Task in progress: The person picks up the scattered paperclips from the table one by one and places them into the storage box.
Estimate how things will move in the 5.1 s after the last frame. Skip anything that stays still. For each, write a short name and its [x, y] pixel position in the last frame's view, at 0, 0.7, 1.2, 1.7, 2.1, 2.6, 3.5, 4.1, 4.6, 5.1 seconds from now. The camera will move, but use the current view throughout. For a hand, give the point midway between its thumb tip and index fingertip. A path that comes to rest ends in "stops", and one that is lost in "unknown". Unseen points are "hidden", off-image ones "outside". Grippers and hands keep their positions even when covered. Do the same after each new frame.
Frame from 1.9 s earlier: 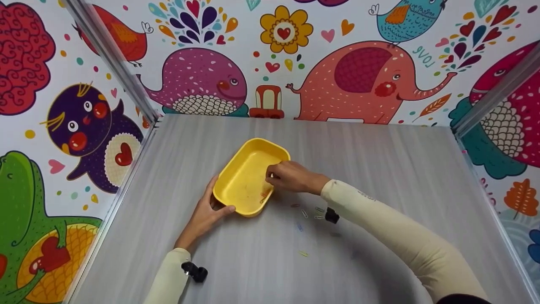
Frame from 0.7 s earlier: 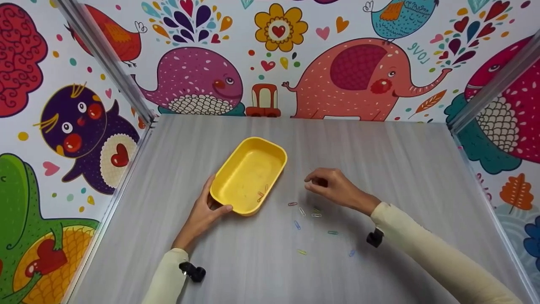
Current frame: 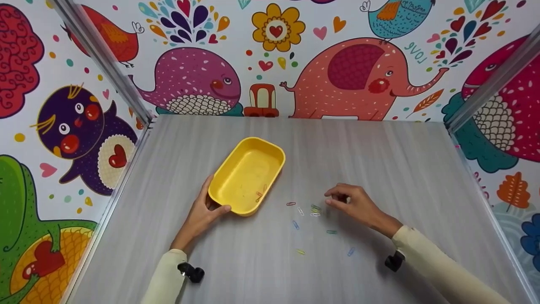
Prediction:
blue paperclip: [351, 252] [351, 252] [351, 252] [351, 252] [351, 252] [351, 252] [350, 251] [348, 244] [346, 236] [344, 235]
right hand: [325, 204] [344, 220] [351, 232] [354, 246] [354, 252] [351, 253] [351, 254] [351, 249] [351, 244] [349, 241]

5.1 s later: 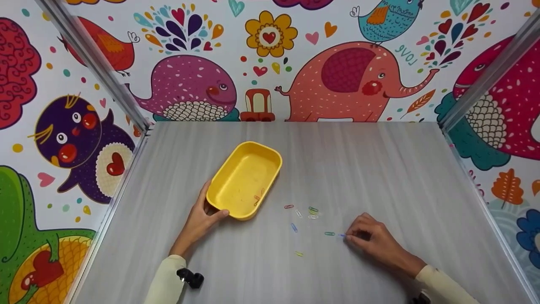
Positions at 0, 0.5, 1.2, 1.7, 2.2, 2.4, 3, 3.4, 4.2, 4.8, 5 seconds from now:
blue paperclip: [342, 236] [335, 233] [330, 226] [323, 221] [316, 214] [313, 210] [305, 199] [299, 195] [291, 194] [286, 190] [284, 189]
right hand: [347, 242] [341, 239] [335, 231] [327, 226] [320, 219] [316, 215] [308, 205] [302, 199] [294, 198] [288, 194] [286, 193]

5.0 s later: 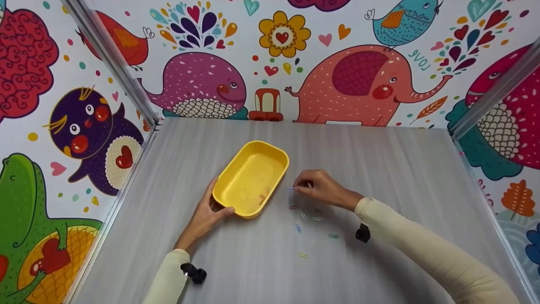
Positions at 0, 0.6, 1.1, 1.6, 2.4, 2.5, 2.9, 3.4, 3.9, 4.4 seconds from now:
blue paperclip: [290, 189] [283, 187] [278, 187] [272, 188] [264, 185] [264, 185] [262, 187] stops
right hand: [292, 193] [284, 194] [278, 192] [274, 192] [266, 189] [265, 188] [262, 187] [269, 186] [281, 190] [289, 201]

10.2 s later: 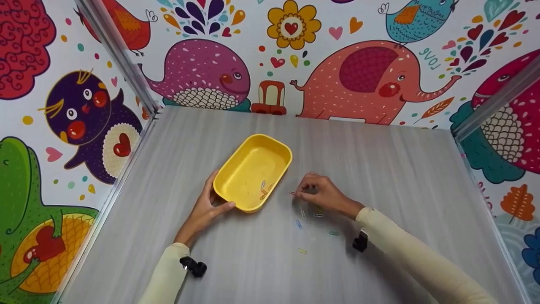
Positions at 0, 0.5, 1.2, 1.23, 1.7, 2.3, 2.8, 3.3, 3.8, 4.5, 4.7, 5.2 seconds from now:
red paperclip: [293, 193] [288, 186] [282, 183] [281, 183] [273, 184] [266, 180] [260, 179] [253, 176] [249, 177] [242, 181] stops
right hand: [295, 199] [290, 192] [283, 187] [283, 187] [276, 186] [269, 183] [263, 182] [257, 180] [254, 180] [248, 184] [246, 183] [258, 175]

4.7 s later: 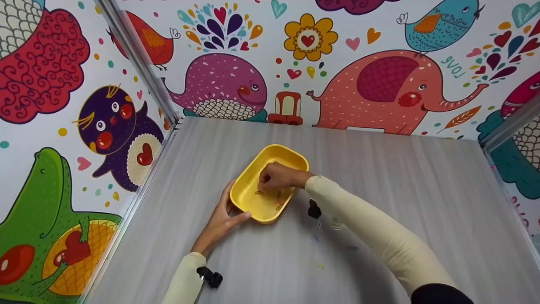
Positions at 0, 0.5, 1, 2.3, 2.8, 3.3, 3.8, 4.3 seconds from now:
right hand: [262, 193] [274, 185] [298, 185] [338, 213] [339, 218] [338, 223] stops

